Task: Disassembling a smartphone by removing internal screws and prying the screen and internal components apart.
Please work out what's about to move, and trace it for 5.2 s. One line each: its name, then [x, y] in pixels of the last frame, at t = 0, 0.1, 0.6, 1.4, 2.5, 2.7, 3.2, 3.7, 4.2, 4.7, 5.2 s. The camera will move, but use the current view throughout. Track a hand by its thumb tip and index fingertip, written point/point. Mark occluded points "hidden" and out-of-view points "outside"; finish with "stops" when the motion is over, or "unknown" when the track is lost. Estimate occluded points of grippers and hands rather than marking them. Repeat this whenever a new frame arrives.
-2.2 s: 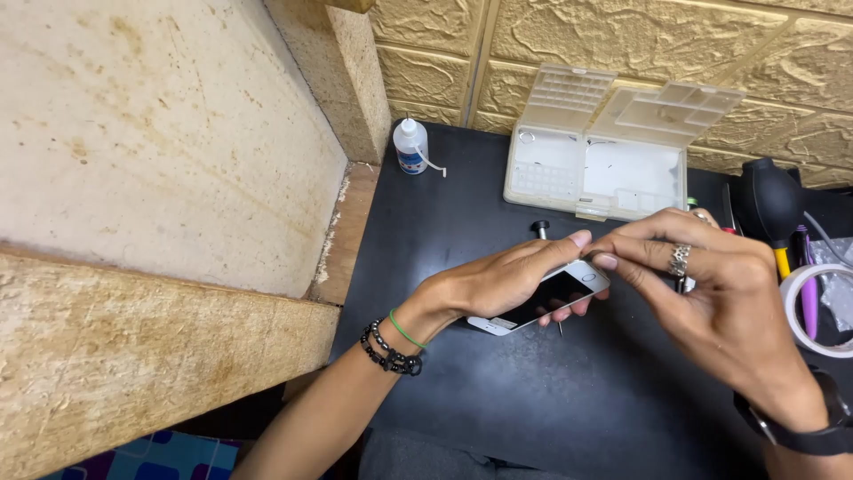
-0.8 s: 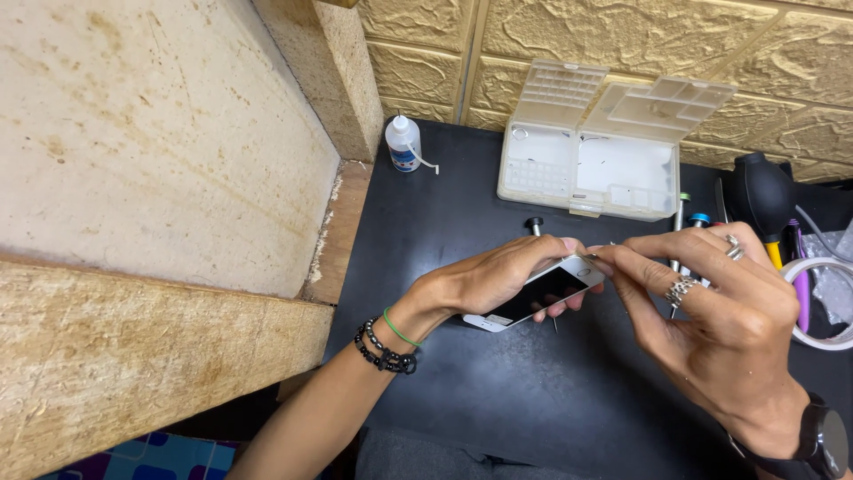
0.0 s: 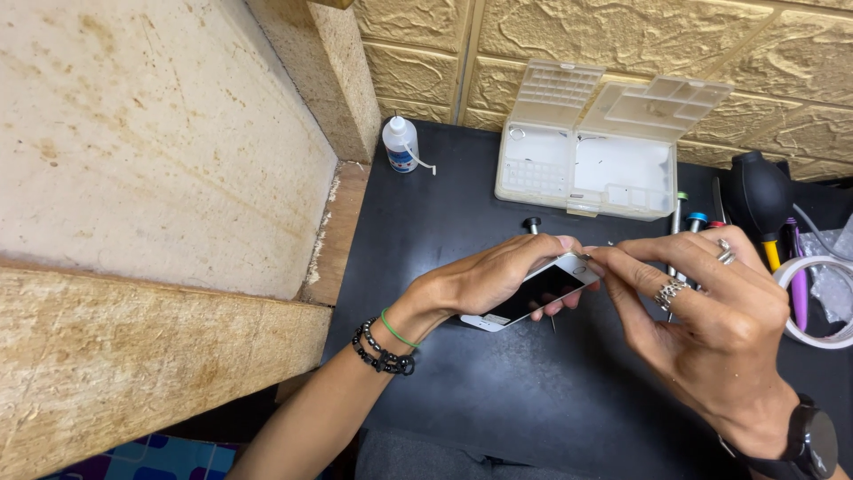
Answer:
white smartphone: [536, 292] [534, 293] [533, 289] [534, 288] [528, 266] [513, 285] [502, 315] [519, 318] [525, 304] [518, 316] [500, 312]
thin flat metal pry tool: [586, 257] hidden hidden hidden hidden [588, 240] [585, 283] [603, 300] [603, 310] [591, 348] [572, 361]
left hand: [571, 238]/[593, 288] [573, 238]/[584, 289] [569, 233]/[591, 286] [569, 233]/[590, 282] [545, 206]/[582, 225] [547, 223]/[567, 294] [581, 264]/[607, 309] [572, 274]/[515, 288] [514, 266]/[504, 240] [488, 332]/[486, 308] [523, 309]/[485, 286]
right hand: [609, 253]/[593, 258] [603, 256]/[592, 254] [591, 257]/[595, 244] [587, 255]/[583, 244] [524, 326]/[578, 202] [571, 270]/[576, 218] [545, 343]/[551, 286] [550, 354]/[572, 288] [539, 343]/[578, 291] [512, 371]/[574, 340] [504, 395]/[539, 352]

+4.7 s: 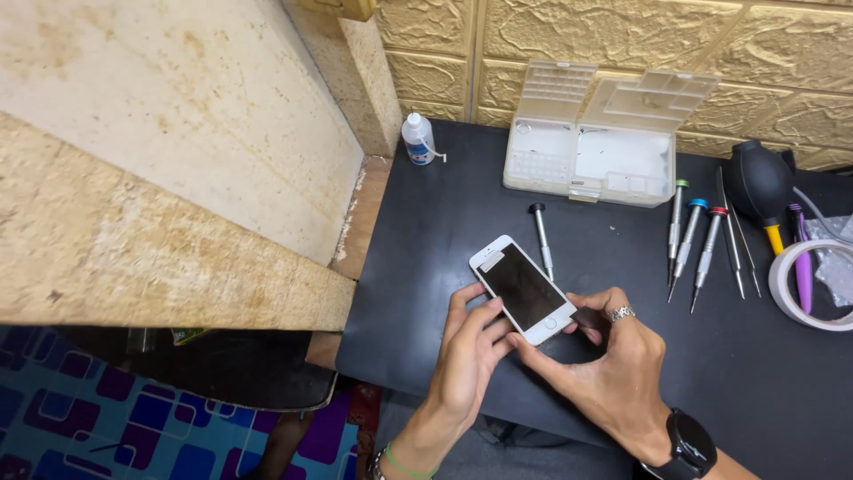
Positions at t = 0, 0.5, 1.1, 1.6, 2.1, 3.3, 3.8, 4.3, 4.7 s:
white smartphone: [522, 289] [506, 285] [508, 291] [503, 295] [504, 289] [494, 290] stops
thin flat metal pry tool: [590, 319] [571, 329] [574, 291] [572, 292] [570, 288] [547, 315] [522, 340] [508, 336] [512, 337]
left hand: [494, 302]/[495, 284] [526, 280]/[494, 264] [514, 334]/[497, 267] [504, 329]/[478, 260] [503, 324]/[482, 263] [469, 330]/[472, 285] [472, 326]/[471, 289] stops
right hand: [516, 340]/[575, 312] [507, 359]/[540, 321] [553, 309]/[551, 272] [559, 304]/[557, 262] [568, 297]/[557, 258] [513, 325]/[527, 285] [514, 352]/[515, 325] [507, 345]/[503, 325] [511, 346]/[511, 331]

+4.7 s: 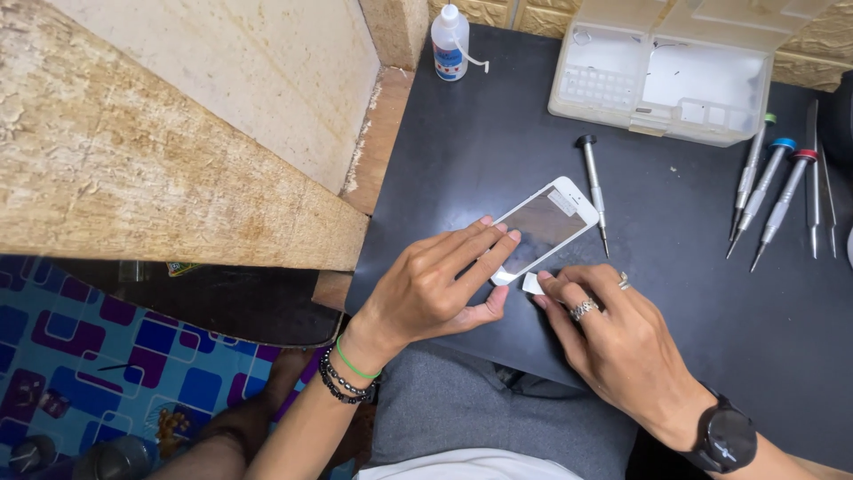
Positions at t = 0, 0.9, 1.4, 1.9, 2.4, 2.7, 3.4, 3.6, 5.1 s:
thin flat metal pry tool: [548, 289] [565, 267] [587, 264] [616, 242] [619, 238] [621, 236] [594, 279] [572, 296] [577, 296]
left hand: [504, 273]/[514, 237] [502, 271]/[516, 238] [501, 271]/[516, 237] [503, 272]/[518, 238] [506, 273]/[521, 238] [505, 274]/[520, 232] [519, 278]/[524, 240] [543, 286]/[527, 246] [508, 275]/[513, 236]
right hand: [545, 299]/[547, 282] [563, 280]/[564, 261] [582, 271]/[585, 254] [608, 246]/[618, 238] [610, 239]/[620, 233] [610, 236]/[621, 229] [579, 279]/[597, 274] [557, 298]/[575, 287] [555, 311]/[575, 276]

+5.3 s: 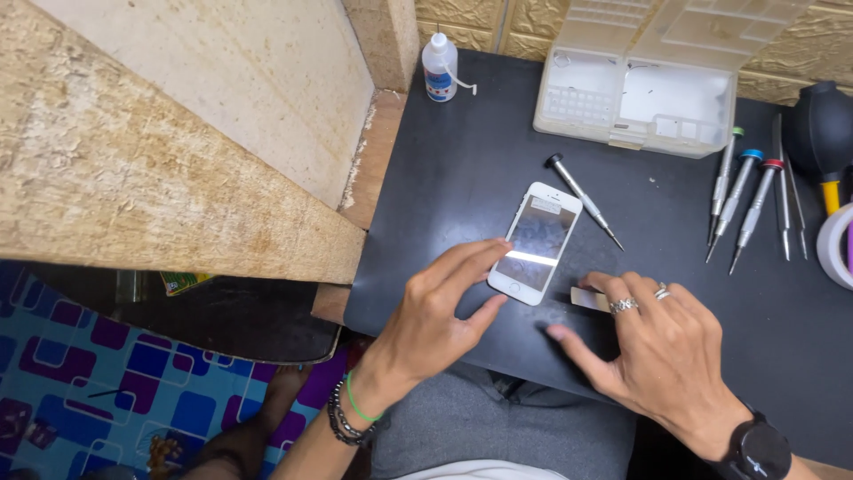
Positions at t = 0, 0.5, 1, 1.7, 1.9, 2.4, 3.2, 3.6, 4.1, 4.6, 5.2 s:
white smartphone: [536, 243] [546, 237] [546, 268] [584, 235] [590, 221] [559, 199] [552, 224] [563, 224] [560, 220] stops
thin flat metal pry tool: [594, 300] [676, 279] [623, 266] [639, 251] hidden hidden hidden [647, 153] [654, 174] [668, 171] [675, 184]
silver screwdriver with black cap: [586, 201] [586, 201] [586, 201] [606, 217] [612, 222] [628, 235] [694, 193] [661, 189] stops
left hand: [500, 291]/[510, 248] [560, 269]/[523, 180] [527, 305]/[549, 187] [590, 193]/[578, 170] [581, 178]/[590, 168] [530, 127]/[567, 149] [540, 146]/[593, 195] [561, 148]/[611, 183] [555, 140]/[613, 184] [573, 131]/[623, 197] [574, 141]/[633, 197]
right hand: [549, 321]/[590, 287] [621, 278]/[662, 263] [575, 312]/[608, 231] [576, 284]/[612, 239] [581, 266]/[623, 238] [611, 247]/[621, 221] [660, 218]/[712, 191] [660, 158]/[622, 164] [639, 169]/[636, 159] [648, 164]/[638, 171] [641, 174]/[642, 178]

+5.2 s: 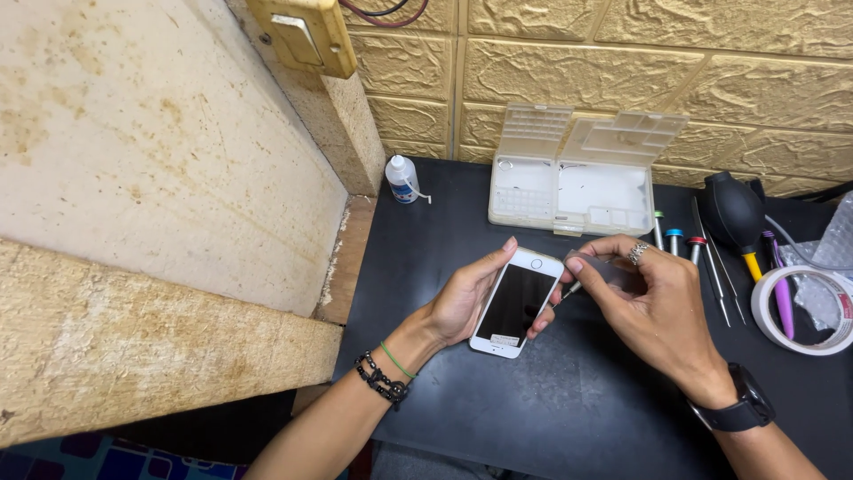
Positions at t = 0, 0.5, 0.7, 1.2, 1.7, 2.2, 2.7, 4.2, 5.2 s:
thin flat metal pry tool: [602, 271] [602, 272] [603, 271] [601, 273] [604, 275] [603, 278] [602, 277] [564, 276] [552, 267]
left hand: [514, 238]/[570, 282] [516, 242]/[571, 281] [517, 240]/[572, 282] [517, 243]/[572, 285] [519, 245]/[574, 287] [518, 247]/[569, 287] [518, 249]/[567, 288] [510, 260]/[559, 291] [511, 258]/[564, 286]
right hand: [573, 263]/[576, 265] [575, 262]/[572, 265] [577, 260]/[572, 265] [575, 266]/[572, 272] [578, 267]/[577, 268] [577, 269]/[576, 272] [577, 270]/[576, 271] [569, 283]/[574, 282] [563, 279]/[562, 260]

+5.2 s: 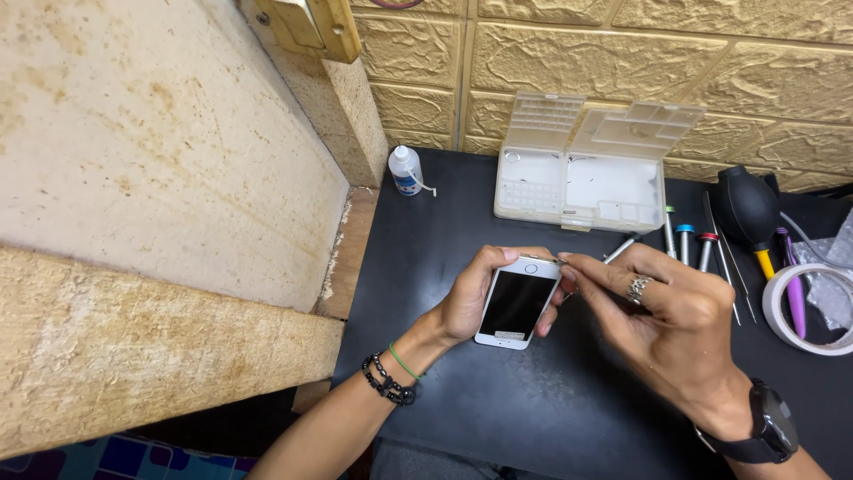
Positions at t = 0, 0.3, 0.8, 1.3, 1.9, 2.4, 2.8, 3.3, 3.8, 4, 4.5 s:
white smartphone: [517, 303] [516, 304] [517, 302] [515, 299] [515, 298] [517, 298] [541, 287] [545, 287] [545, 290] [544, 294] [540, 314]
thin flat metal pry tool: [562, 263] [557, 261] [562, 261] [617, 248] [646, 292] stops
silver screwdriver with black cap: [601, 264] [601, 264] [601, 264] [601, 264] [601, 264] [601, 264] [608, 263] [612, 269] [643, 263] [651, 279] [638, 303]
left hand: [517, 252]/[572, 281] [516, 253]/[563, 286] [517, 255]/[559, 287] [514, 243]/[565, 275] [531, 241]/[556, 266] [574, 303]/[538, 257] [553, 310]/[563, 256] [558, 318]/[560, 255] [557, 322]/[561, 256] [556, 323]/[558, 257] [546, 335]/[572, 279]
right hand: [572, 275]/[572, 255] [567, 270]/[553, 258] [573, 272]/[563, 256] [608, 245]/[604, 245] [597, 285]/[601, 254] [574, 288]/[566, 259] [654, 250]/[636, 228] [638, 248]/[635, 239] [678, 273]/[669, 261] [678, 277]/[672, 270] [660, 275]/[663, 251]

